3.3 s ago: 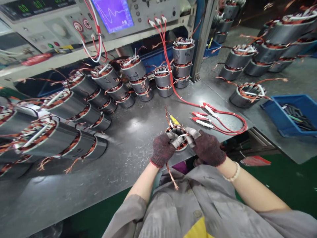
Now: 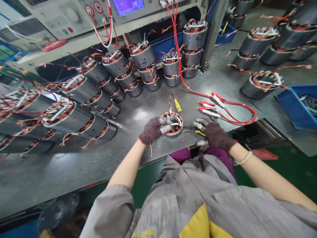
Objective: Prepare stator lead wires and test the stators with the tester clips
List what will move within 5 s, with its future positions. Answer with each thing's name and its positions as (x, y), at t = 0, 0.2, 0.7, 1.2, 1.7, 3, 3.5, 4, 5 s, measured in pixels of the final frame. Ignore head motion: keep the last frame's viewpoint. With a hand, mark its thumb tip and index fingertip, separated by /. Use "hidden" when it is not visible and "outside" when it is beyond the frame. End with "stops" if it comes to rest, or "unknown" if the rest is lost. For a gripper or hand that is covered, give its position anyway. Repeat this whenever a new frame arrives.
yellow-handled pliers: (197, 131) (200, 142) (190, 132) (192, 130) (199, 132) (201, 137) (205, 126) (198, 115) (199, 111)
left hand: (173, 128)/(172, 128) (173, 128)/(172, 126) (170, 129)/(172, 128) (169, 133)/(171, 130) (169, 131)/(170, 130) (173, 133)/(173, 131) (175, 132)/(174, 130) (159, 126)/(157, 124) (175, 130)/(177, 119)
right hand: (196, 141)/(193, 126) (203, 144)/(197, 135) (196, 138)/(192, 136) (200, 138)/(191, 129) (205, 142)/(196, 133) (206, 148)/(199, 149) (216, 134)/(207, 126) (200, 121)/(198, 110) (180, 116)/(175, 118)

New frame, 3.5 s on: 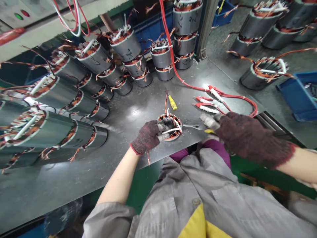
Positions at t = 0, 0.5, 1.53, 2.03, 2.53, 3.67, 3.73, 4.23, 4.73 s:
single copper-wound stator: (169, 128) (171, 129) (170, 126) (169, 124) stops
yellow-handled pliers: (204, 128) (195, 114) stops
left hand: (171, 136)/(170, 133) (152, 132)/(151, 128) (171, 135)/(172, 122) (186, 127)/(188, 124) (186, 136)/(188, 134) (177, 130)/(178, 112) (173, 131)/(179, 115) (169, 132)/(176, 122) (174, 133)/(175, 121)
right hand: (216, 136)/(206, 126) (198, 120)/(196, 107) (175, 121)/(169, 122) unknown

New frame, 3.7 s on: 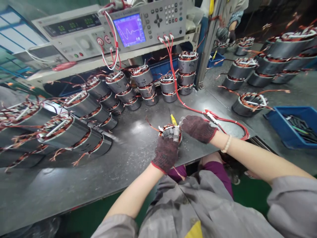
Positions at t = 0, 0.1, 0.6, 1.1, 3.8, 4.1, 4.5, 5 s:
single copper-wound stator: (170, 136) (170, 136) (172, 136) (170, 137) (165, 128) stops
red and white test clip: (202, 127) (202, 127) (202, 127) (202, 127) (197, 125) (192, 146) (178, 166) (163, 157)
red and white test clip: (211, 116) (211, 116) (211, 116) (211, 116) (202, 122) (198, 146) (191, 157) (182, 111)
red and white test clip: (200, 121) (200, 121) (200, 121) (200, 121) (196, 121) (193, 142) (196, 163) (185, 115)
left hand: (176, 144)/(177, 129) (173, 145)/(179, 131) (169, 145)/(175, 137) (173, 147)/(174, 136) (184, 166)/(184, 160) (195, 171)/(199, 164) (186, 170)/(193, 166) (174, 170)/(175, 153)
right hand: (186, 127)/(184, 128) (185, 130)/(185, 132) (182, 134)/(179, 134) unknown

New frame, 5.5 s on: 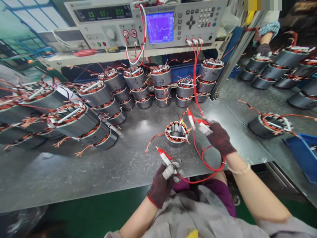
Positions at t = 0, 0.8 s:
red and white test clip: (165, 158) (158, 154)
red and white test clip: (204, 126) (198, 139)
left hand: (175, 168)/(176, 165) (171, 163)/(171, 158)
right hand: (199, 128)/(201, 119) (197, 138)/(197, 132)

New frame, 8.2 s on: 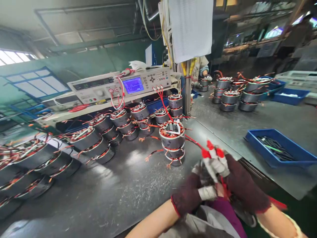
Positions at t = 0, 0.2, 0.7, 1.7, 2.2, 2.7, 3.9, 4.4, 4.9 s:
red and white test clip: (208, 162) (185, 168) (153, 173) (138, 136) (138, 136) (181, 181) (187, 181) (177, 179) (147, 149)
red and white test clip: (221, 157) (214, 143) (201, 132) (187, 129) (187, 129) (192, 134) (198, 133) (197, 138) (187, 140)
red and white test clip: (213, 154) (209, 138) (197, 130) (174, 139) (172, 138) (197, 136) (195, 130) (195, 142) (178, 157)
left hand: (220, 190)/(213, 166) (204, 176)/(201, 159) (164, 191)/(170, 187) (140, 140)/(150, 139) (141, 139)/(150, 138) (186, 203)/(192, 192) (196, 204)/(201, 193) (185, 197)/(189, 187) (153, 156)/(157, 152)
right hand: (214, 159)/(211, 148) (207, 147)/(208, 136) (198, 136)/(203, 127) (180, 149)/(169, 140) (179, 149)/(169, 140) (196, 135)/(196, 126) (190, 137)/(200, 125) (196, 143)/(197, 136) (184, 165)/(171, 159)

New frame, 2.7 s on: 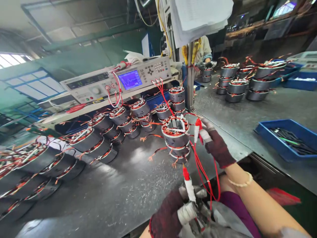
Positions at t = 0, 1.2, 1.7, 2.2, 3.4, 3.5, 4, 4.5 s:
red and white test clip: (188, 183) (195, 184) (184, 180) (150, 148) (148, 146) (148, 146) (147, 146) (151, 156)
red and white test clip: (197, 130) (204, 128) (202, 133) (192, 137) stops
red and white test clip: (203, 132) (201, 125) (201, 137) (184, 156) (181, 157) (181, 157) (180, 157) (210, 150)
left hand: (197, 210)/(202, 195) (208, 211)/(212, 197) (194, 202)/(197, 188) (156, 157)/(161, 150) unknown
right hand: (202, 131)/(202, 120) (196, 133)/(207, 120) (201, 138)/(202, 131) (190, 163)/(176, 158) (188, 164)/(175, 159) (188, 165)/(173, 161) (187, 167)/(172, 162) (207, 158)/(205, 140)

